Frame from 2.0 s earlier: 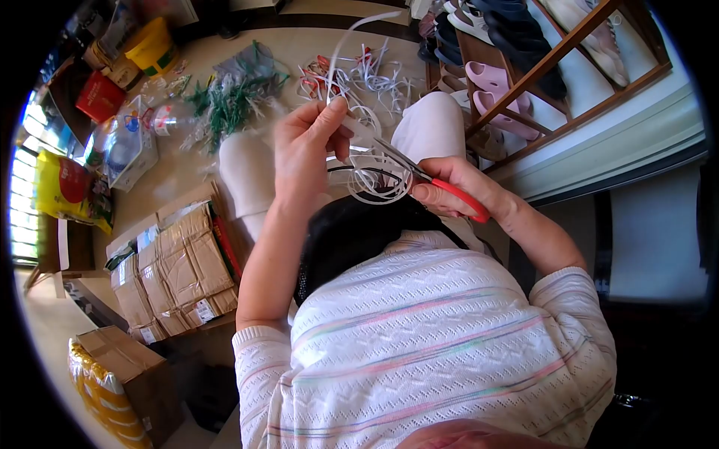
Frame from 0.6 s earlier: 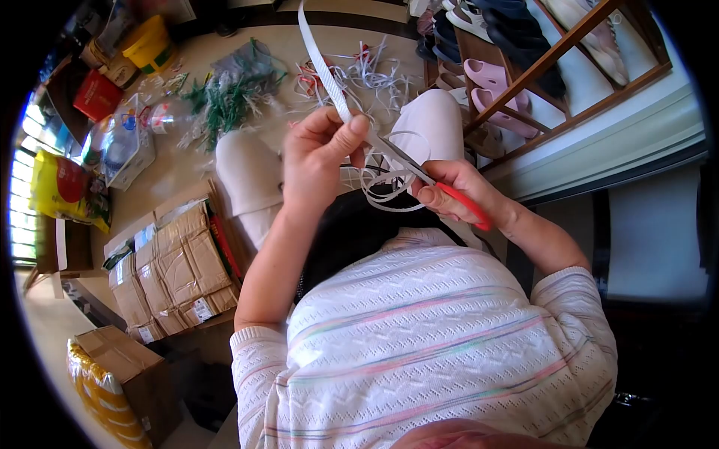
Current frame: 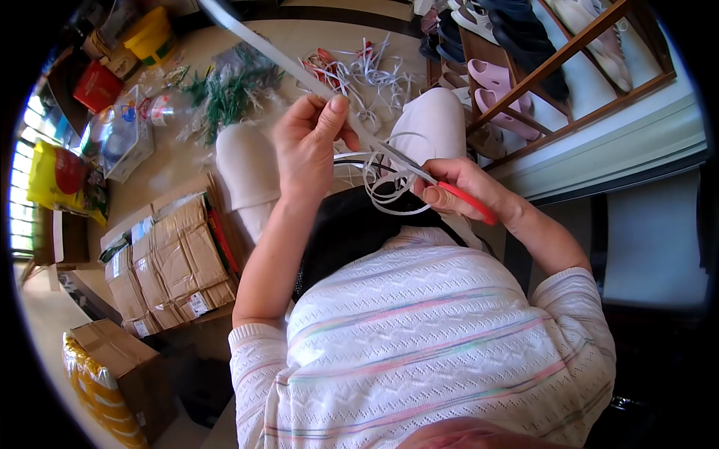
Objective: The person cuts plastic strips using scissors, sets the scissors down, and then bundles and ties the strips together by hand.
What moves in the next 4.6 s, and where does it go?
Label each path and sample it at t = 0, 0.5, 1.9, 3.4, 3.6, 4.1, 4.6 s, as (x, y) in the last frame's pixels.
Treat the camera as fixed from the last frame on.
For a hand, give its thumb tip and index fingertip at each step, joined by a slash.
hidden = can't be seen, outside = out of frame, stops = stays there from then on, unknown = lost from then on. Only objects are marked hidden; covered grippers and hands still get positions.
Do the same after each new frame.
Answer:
long translucent white plastic strip: (368, 139) (374, 144) (374, 147) (376, 150) stops
left hand: (342, 100)/(349, 108) (349, 112)/(353, 112) (357, 124)/(366, 124) (360, 127)/(360, 130) (358, 128)/(358, 130) (346, 121)/(343, 130) (354, 134)/(353, 140)
right hand: (423, 199)/(417, 196) (421, 206)/(424, 191) (428, 190)/(416, 174) (420, 200)/(414, 183) (420, 201)/(413, 185) (420, 205)/(417, 193) (414, 204)/(412, 192)

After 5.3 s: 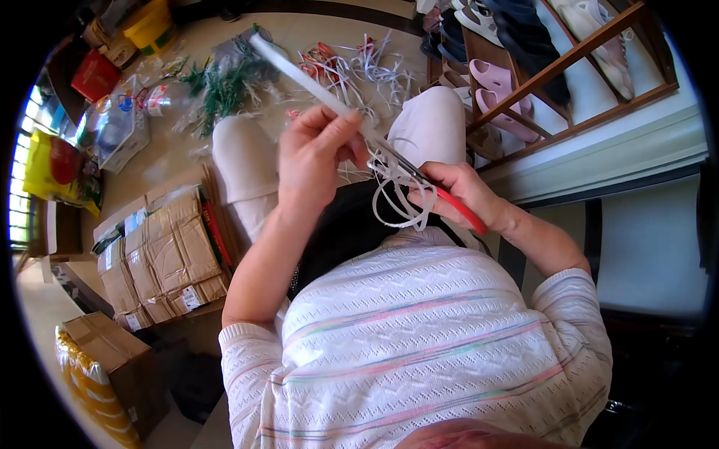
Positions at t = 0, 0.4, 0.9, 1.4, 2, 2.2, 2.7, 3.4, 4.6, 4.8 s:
red-handled scissors: (434, 189) (431, 187) (432, 182) (438, 181) (458, 172) (459, 170) (435, 174) (433, 179) stops
long translucent white plastic strip: (376, 144) (374, 144) (376, 141) (378, 138) (378, 141) (376, 143) (373, 141) (367, 142) (363, 139) (358, 136)
left hand: (353, 117)/(355, 121) (357, 122)/(359, 125) (354, 119)/(356, 123) (354, 120)/(357, 123) (358, 125)/(358, 126) (351, 122)/(353, 125) (356, 129)/(358, 126) (351, 131)/(355, 134) (343, 119)/(348, 129) (340, 117)/(341, 130)
right hand: (413, 203)/(410, 189) (413, 200)/(406, 189) (413, 195)/(410, 188) (420, 197)/(418, 189) (447, 193)/(436, 180) (450, 190)/(434, 182) (423, 193)/(416, 179) (426, 190)/(411, 187) (410, 197)/(415, 190) (411, 201)/(418, 192)

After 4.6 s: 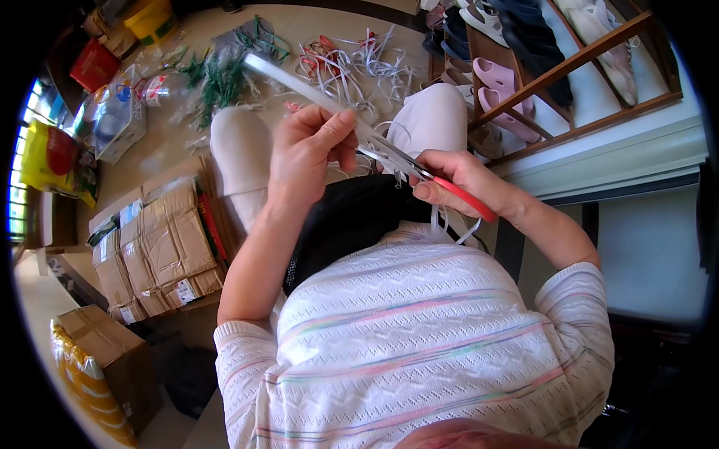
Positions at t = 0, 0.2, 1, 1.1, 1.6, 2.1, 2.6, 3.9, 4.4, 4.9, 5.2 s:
red-handled scissors: (434, 178) (434, 181) (430, 175) (430, 175) (428, 175) (426, 174) (425, 171) (420, 169) stops
long translucent white plastic strip: (367, 134) (362, 130) (362, 124) (361, 125) (355, 122) (352, 118) (350, 114) (356, 121) (353, 119) (360, 121) (362, 121)
left hand: (347, 113)/(352, 123) (344, 111)/(344, 123) (347, 107)/(348, 119) (345, 107)/(346, 118) (334, 99)/(335, 112) (328, 94)/(326, 107) (324, 90)/(322, 104) (343, 110)/(345, 118) (341, 109)/(343, 117) (356, 117)/(355, 126) (358, 117)/(356, 127)
right hand: (413, 195)/(417, 187) (414, 198)/(420, 190) (409, 192)/(416, 185) (410, 192)/(419, 187) (408, 193)/(417, 186) (404, 189)/(415, 184) (405, 185)/(409, 180) (397, 184)/(412, 182) (398, 180)/(407, 179) (397, 176)/(405, 174) (396, 174)/(406, 177)

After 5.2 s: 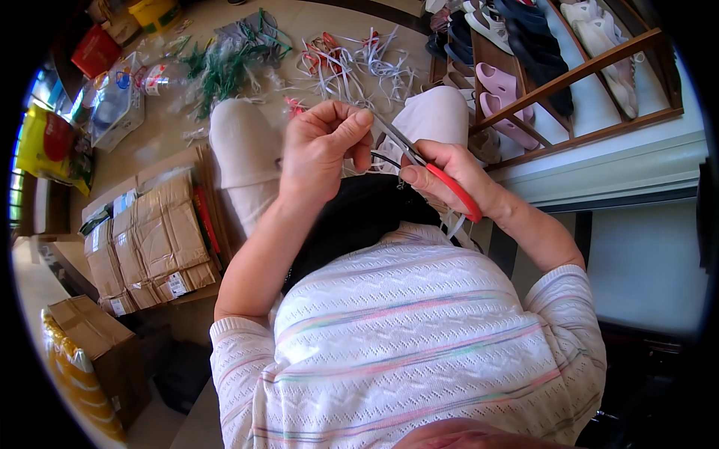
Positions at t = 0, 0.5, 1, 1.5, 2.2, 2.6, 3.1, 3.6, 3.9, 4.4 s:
red-handled scissors: (427, 165) (423, 161) (412, 151) (400, 133) (480, 51) (497, 67) (496, 73) (475, 66) (510, 17) (504, 18)
long translucent white plastic strip: (371, 119) (370, 116) (369, 118) (366, 117) (271, 26) (265, 48) (300, 32) (304, 32) (304, 30) (330, 34)
left hand: (367, 114)/(364, 125) (368, 113)/(365, 125) (368, 112)/(365, 124) (366, 108)/(366, 119) (220, 6)/outside (239, 28)/(246, 25) (283, 13)/(291, 13) (292, 12)/(299, 14) (294, 12)/(301, 13) (322, 17)/(330, 19)
right hand: (402, 174)/(410, 178) (401, 170)/(407, 174) (388, 159)/(409, 168) (380, 143)/(393, 151) (468, 46)/(476, 58) (489, 67)/(501, 76) (499, 70)/(509, 76) (479, 68)/(489, 66) (514, 20)/(526, 20) (418, 5)/(420, 9)

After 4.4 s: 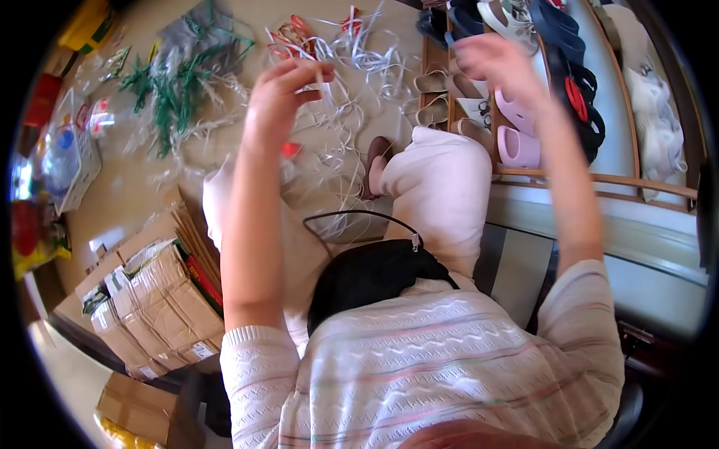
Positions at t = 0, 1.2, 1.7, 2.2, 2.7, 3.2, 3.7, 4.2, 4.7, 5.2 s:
long translucent white plastic strip: (325, 95) (293, 104) (341, 74) (352, 53) (340, 113) (354, 87) (342, 98) (322, 98) (279, 117) (283, 128)
left hand: (308, 65)/(321, 65) (271, 58)/(292, 46) (316, 51)/(324, 50) (344, 90)/(338, 86) (318, 70)/(313, 65) (344, 72)/(343, 71) (318, 51)/(334, 58) (283, 44)/(296, 47) (252, 47)/(264, 48) (254, 43)/(269, 45)
right hand: (467, 55)/(463, 51) (316, 96)/(305, 102) (348, 56)/(335, 65) (360, 58)/(357, 66) (364, 114)/(364, 123) (365, 97)/(368, 115) (340, 118)/(346, 135) (359, 109)/(347, 136) (361, 134)/(350, 133) (291, 135)/(279, 145)

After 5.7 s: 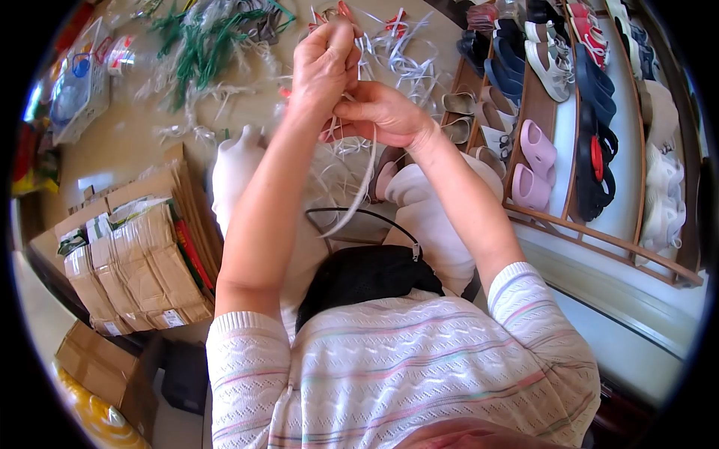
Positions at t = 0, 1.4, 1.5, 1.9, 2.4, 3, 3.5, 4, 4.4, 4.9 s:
long translucent white plastic strip: (353, 110) (402, 74) (397, 96) (413, 115) (391, 115) (362, 118) (435, 57) (408, 98) (400, 112) (358, 114)
left hand: (349, 26)/(362, 35) (385, 110)/(381, 102) (379, 106)/(376, 98) (386, 91)/(376, 84) (397, 61)/(399, 71) (370, 37)/(373, 56) (398, 63)/(415, 79) (382, 97)/(372, 95) (394, 72)/(386, 74) (364, 32)/(378, 46)
right hand: (338, 109)/(321, 102) (410, 84)/(405, 103) (405, 107)/(398, 129) (420, 131)/(426, 162) (386, 132)/(392, 160) (359, 131)/(356, 145) (436, 53)/(422, 67) (404, 122)/(406, 139) (399, 133)/(402, 158) (351, 134)/(345, 144)

